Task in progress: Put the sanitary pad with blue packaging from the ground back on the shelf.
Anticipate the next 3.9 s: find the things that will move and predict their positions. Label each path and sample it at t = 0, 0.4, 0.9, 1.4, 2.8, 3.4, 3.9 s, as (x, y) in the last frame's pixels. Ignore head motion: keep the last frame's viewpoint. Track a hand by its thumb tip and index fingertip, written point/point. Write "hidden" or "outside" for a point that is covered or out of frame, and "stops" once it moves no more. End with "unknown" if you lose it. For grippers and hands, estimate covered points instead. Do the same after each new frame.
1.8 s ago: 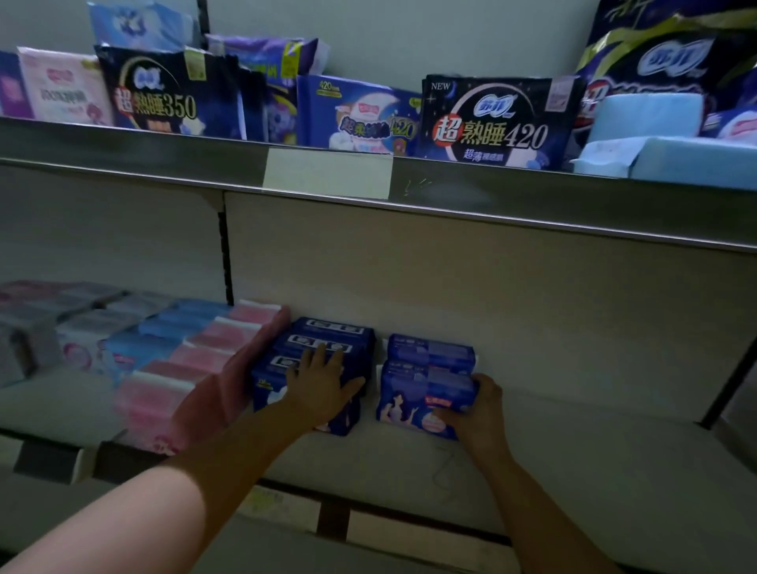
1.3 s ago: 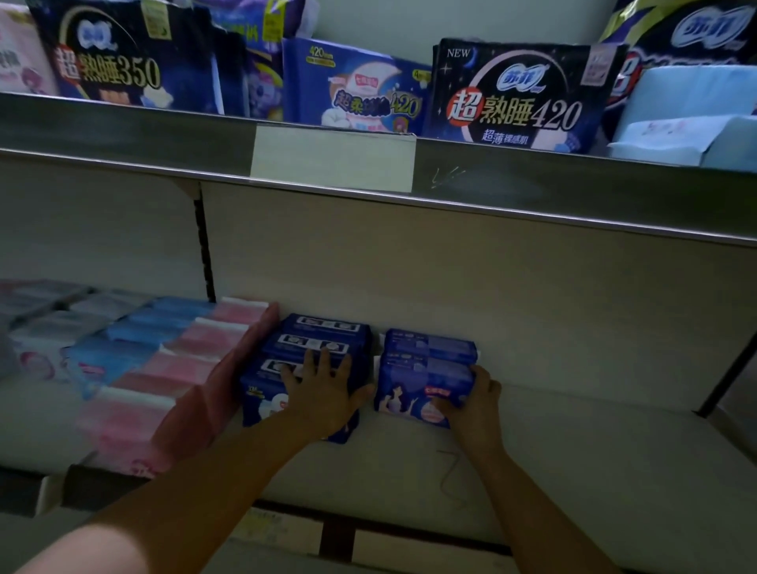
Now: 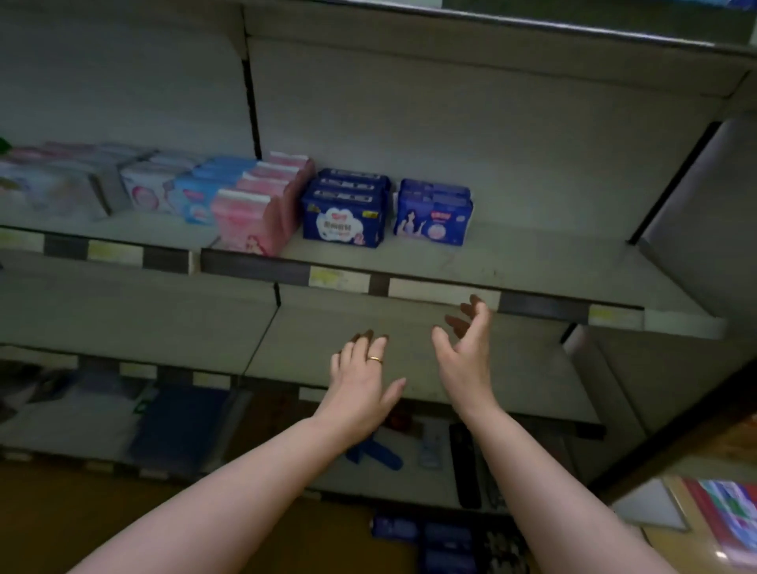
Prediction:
blue sanitary pad pack with woman illustration: (395, 528) (395, 528) (395, 528) (395, 528) (402, 525) (398, 537) (439, 491)
left hand: (403, 371)/(382, 327) (412, 439)/(392, 415) (392, 524)/(383, 505) (378, 545)/(368, 525) (390, 531)/(383, 514) (381, 546)/(379, 535) (425, 512)/(397, 506)
right hand: (436, 330)/(466, 298) (442, 418)/(461, 384) (443, 512)/(446, 488) (394, 528)/(406, 505) (414, 524)/(408, 510) (409, 538)/(422, 512) (452, 497)/(468, 461)

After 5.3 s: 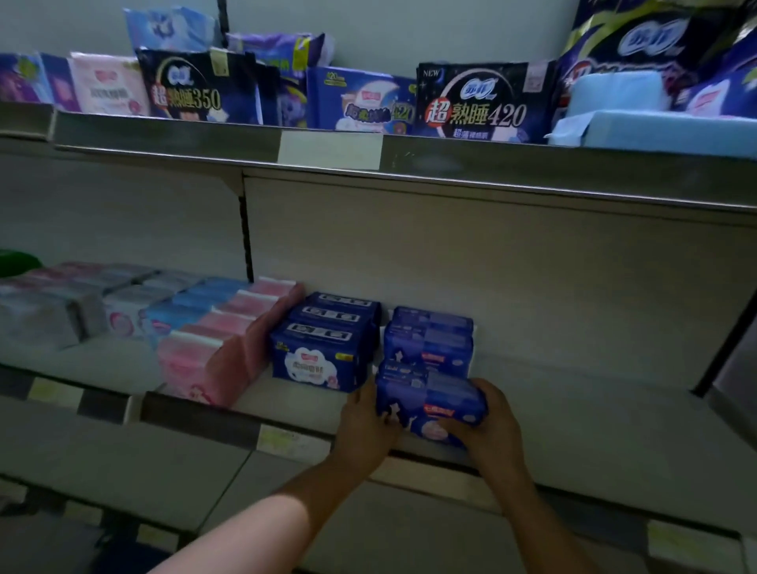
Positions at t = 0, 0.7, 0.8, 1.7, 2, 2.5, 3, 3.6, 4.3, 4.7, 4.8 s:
blue sanitary pad pack with woman illustration: (429, 405) (422, 375) (421, 376) (420, 383) stops
left hand: (398, 418)/(380, 368) (406, 394)/(386, 348) (405, 400)/(383, 348) outside/(458, 514) outside outside outside outside outside outside outside
right hand: (436, 420)/(459, 382) (429, 390)/(460, 355) (427, 390)/(459, 354) (556, 536)/(572, 482) outside outside outside outside outside outside outside

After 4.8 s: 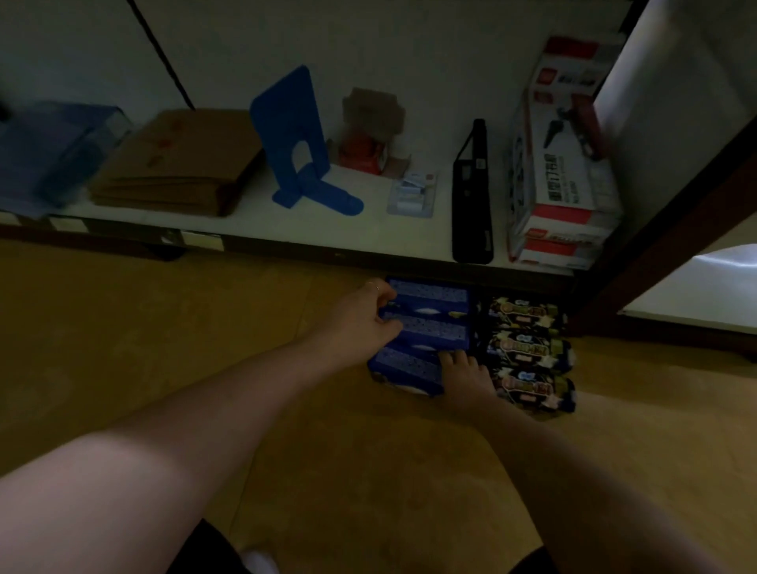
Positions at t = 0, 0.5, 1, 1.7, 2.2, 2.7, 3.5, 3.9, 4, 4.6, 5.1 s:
blue 420 sanitary pad pack with moon design: (414, 372) (417, 380) (420, 292) hidden hidden hidden hidden hidden hidden hidden hidden
left hand: (404, 316)/(397, 286) (386, 336)/(373, 297) (383, 288)/(378, 274) unknown
right hand: (430, 392)/(442, 347) (434, 369)/(434, 345) (472, 269)/(473, 260) unknown

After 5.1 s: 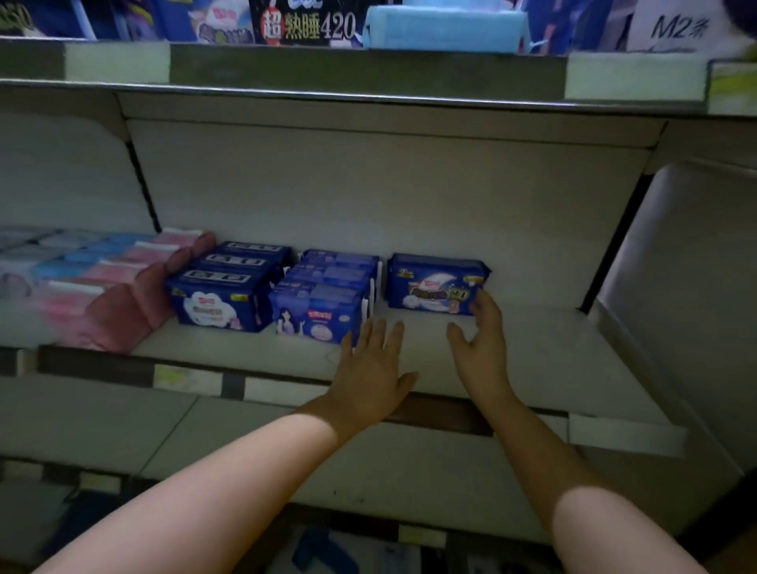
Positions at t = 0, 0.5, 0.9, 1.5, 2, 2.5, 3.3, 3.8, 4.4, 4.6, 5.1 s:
blue 420 sanitary pad pack with moon design: outside outside outside outside outside outside outside outside outside outside (457, 386)
left hand: (415, 367)/(398, 314) (377, 540)/(363, 472) outside outside outside outside outside outside outside outside/(344, 530) (395, 375)/(375, 335)
right hand: (450, 324)/(475, 291) (420, 495)/(436, 455) outside/(471, 571) outside outside outside outside outside outside outside/(536, 512) (471, 394)/(523, 340)

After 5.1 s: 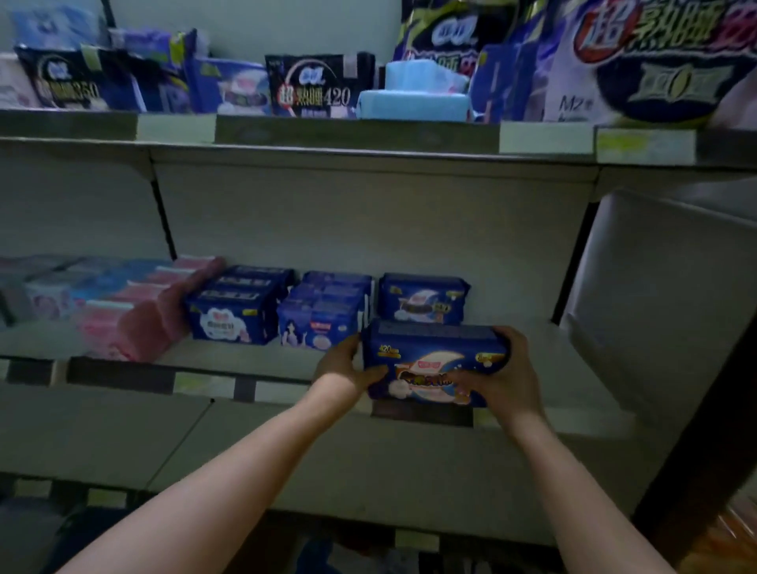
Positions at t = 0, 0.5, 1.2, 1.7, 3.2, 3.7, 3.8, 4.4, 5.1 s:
blue 420 sanitary pad pack with moon design: (434, 365) (428, 333) (426, 325) (421, 315) (424, 309) stops
left hand: (386, 365)/(370, 335) (382, 317)/(364, 284) (384, 323)/(364, 287) (425, 344)/(407, 300) outside/(392, 573) outside outside outside outside
right hand: (448, 378)/(488, 333) (437, 332)/(464, 304) (430, 319)/(459, 292) (448, 308)/(469, 280) outside/(465, 536) outside outside outside outside

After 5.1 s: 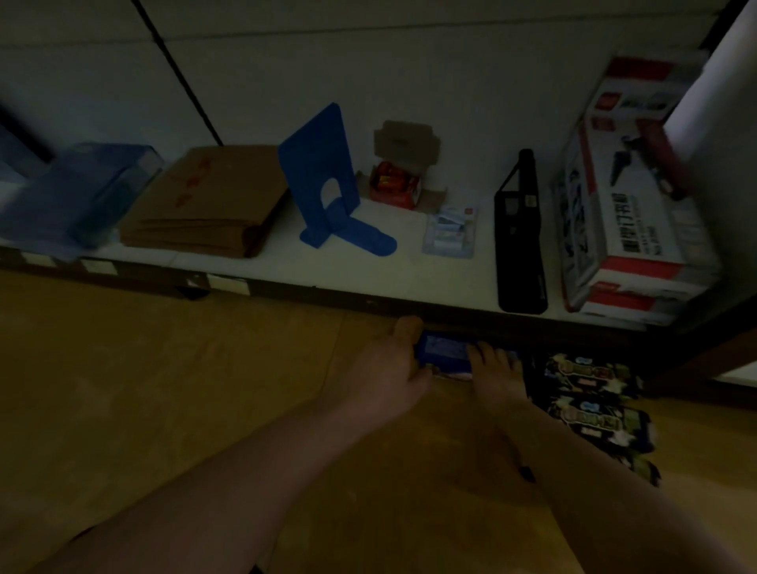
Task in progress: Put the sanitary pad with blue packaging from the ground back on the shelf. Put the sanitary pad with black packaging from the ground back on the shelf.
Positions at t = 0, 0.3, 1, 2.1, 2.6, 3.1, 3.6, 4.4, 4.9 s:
blue 420 sanitary pad pack with moon design: (461, 357) (462, 370) (464, 271) hidden hidden hidden hidden hidden hidden
left hand: (433, 353)/(421, 302) (438, 356)/(425, 305) (413, 268)/(403, 253) unknown
right hand: (464, 377)/(469, 336) (477, 379)/(479, 347) (532, 205)/(521, 210) unknown

